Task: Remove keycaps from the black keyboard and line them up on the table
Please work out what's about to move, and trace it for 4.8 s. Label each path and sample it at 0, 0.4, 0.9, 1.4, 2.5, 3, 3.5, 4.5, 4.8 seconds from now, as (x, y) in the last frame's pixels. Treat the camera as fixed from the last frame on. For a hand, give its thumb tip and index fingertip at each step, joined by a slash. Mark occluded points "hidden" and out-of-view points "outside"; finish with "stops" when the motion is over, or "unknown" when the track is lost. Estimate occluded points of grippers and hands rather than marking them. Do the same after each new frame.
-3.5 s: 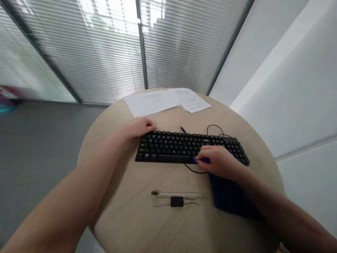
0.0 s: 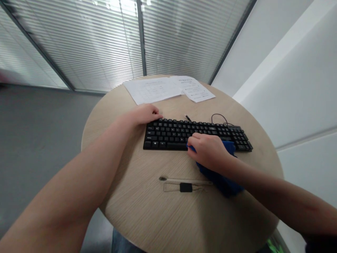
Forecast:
blue cloth: (222, 177) (223, 177) (227, 171) (228, 170) (205, 170) (201, 170) (198, 171) (199, 167) (207, 167)
right hand: (189, 147)/(192, 148) (186, 145)/(188, 146) (206, 137)/(203, 137) (201, 144)/(199, 142) (164, 146)/(165, 149) (159, 147)/(160, 148) (157, 146)/(159, 148) (144, 145)/(147, 148) (162, 144)/(163, 147)

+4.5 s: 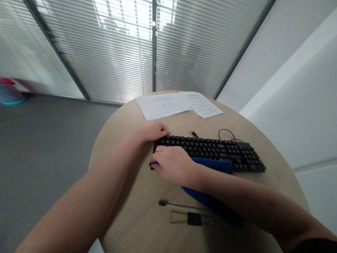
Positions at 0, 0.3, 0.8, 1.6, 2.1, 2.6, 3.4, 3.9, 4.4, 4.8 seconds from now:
blue cloth: (212, 195) (210, 194) (273, 202) (229, 186) stops
wire keycap puller with black handle: (194, 219) (194, 219) (194, 219) (194, 219) (194, 219) (194, 219) (194, 216) (205, 224) (224, 175) (201, 134)
left hand: (170, 132)/(160, 138) (168, 130)/(159, 136) (168, 128)/(157, 134) (164, 136)/(159, 137) (156, 140)/(157, 139) (160, 137)/(155, 139) (183, 225)/(179, 225) (191, 222)/(187, 227) (229, 171)/(223, 170) (159, 110)/(161, 103)
right hand: (152, 164)/(155, 166) (171, 164)/(172, 167) (283, 168)/(272, 170) (237, 138)/(230, 140) (242, 146)/(237, 148) (243, 142)/(239, 145) (222, 186)/(213, 184) (237, 180)/(226, 179) (220, 189)/(228, 190) (193, 144)/(192, 143)

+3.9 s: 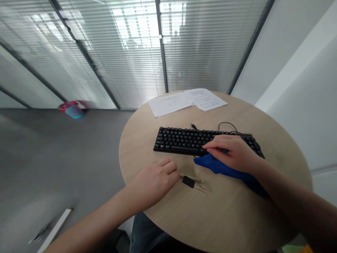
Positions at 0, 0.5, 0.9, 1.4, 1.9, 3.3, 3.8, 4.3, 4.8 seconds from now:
wire keycap puller with black handle: (189, 182) (200, 147) (184, 119) (168, 120) (166, 121) stops
left hand: (176, 178)/(175, 181) (195, 140)/(194, 141) (153, 106)/(155, 101) (157, 129)/(161, 131) (158, 131)/(161, 132) (159, 133)/(162, 133) stops
right hand: (209, 150)/(203, 151) (197, 157)/(205, 159) (176, 126)/(178, 127) (163, 125)/(163, 124) (161, 126)/(162, 126) (161, 129)/(163, 127) stops

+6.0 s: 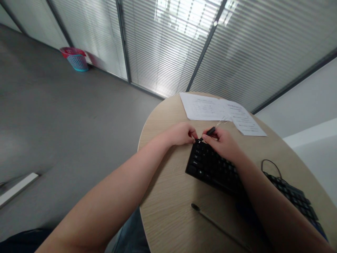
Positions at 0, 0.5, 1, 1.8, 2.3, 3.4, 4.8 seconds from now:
wire keycap puller with black handle: (211, 131) (210, 131) (222, 126) (227, 205) (220, 210) (229, 226) (229, 226)
left hand: (193, 141)/(196, 141) (199, 139)/(201, 142) (202, 133)/(204, 133) (201, 140)/(199, 140) (199, 138)/(197, 139) (196, 139)/(200, 141) (201, 141)/(191, 140)
right hand: (202, 137)/(202, 136) (205, 136)/(203, 131) (214, 129)/(214, 126) (230, 214)/(225, 208) (225, 227)/(216, 208) (304, 175)/(291, 169) (277, 173)/(265, 171)

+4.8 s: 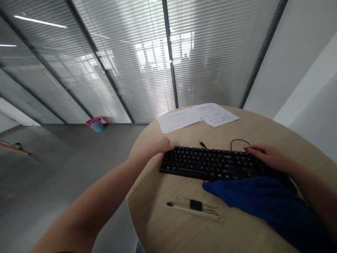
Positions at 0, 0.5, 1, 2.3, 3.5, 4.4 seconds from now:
left hand: (173, 148)/(169, 150) (175, 136)/(170, 139) (182, 130)/(176, 134) (173, 138)/(175, 140) (170, 150)/(170, 150) (170, 149)/(170, 150)
right hand: (247, 149)/(244, 152) (247, 150)/(244, 152) (247, 151)/(243, 152) (252, 152)/(246, 152) (175, 147)/(176, 149) (174, 147)/(177, 151)

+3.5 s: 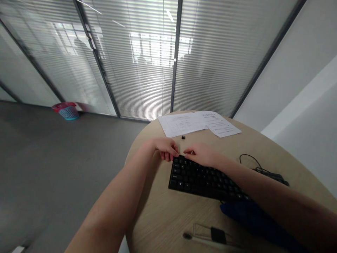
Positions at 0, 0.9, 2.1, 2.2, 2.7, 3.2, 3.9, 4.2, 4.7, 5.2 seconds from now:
left hand: (178, 158)/(177, 158) (178, 157)/(176, 157) (179, 158)/(178, 158) (179, 158)/(178, 159) (179, 159)/(177, 158) (179, 158)/(177, 158) (179, 158)/(177, 158) (179, 158)/(176, 158) (180, 155)/(177, 158) (180, 137)/(181, 137)
right hand: (186, 156)/(184, 157) (186, 156)/(187, 160) (188, 160)/(185, 161) (188, 160)/(185, 162) (192, 145)/(185, 146) (191, 138)/(187, 137) (190, 139)/(185, 130) (191, 138)/(185, 129) (196, 155)/(192, 154) (231, 173)/(223, 170)

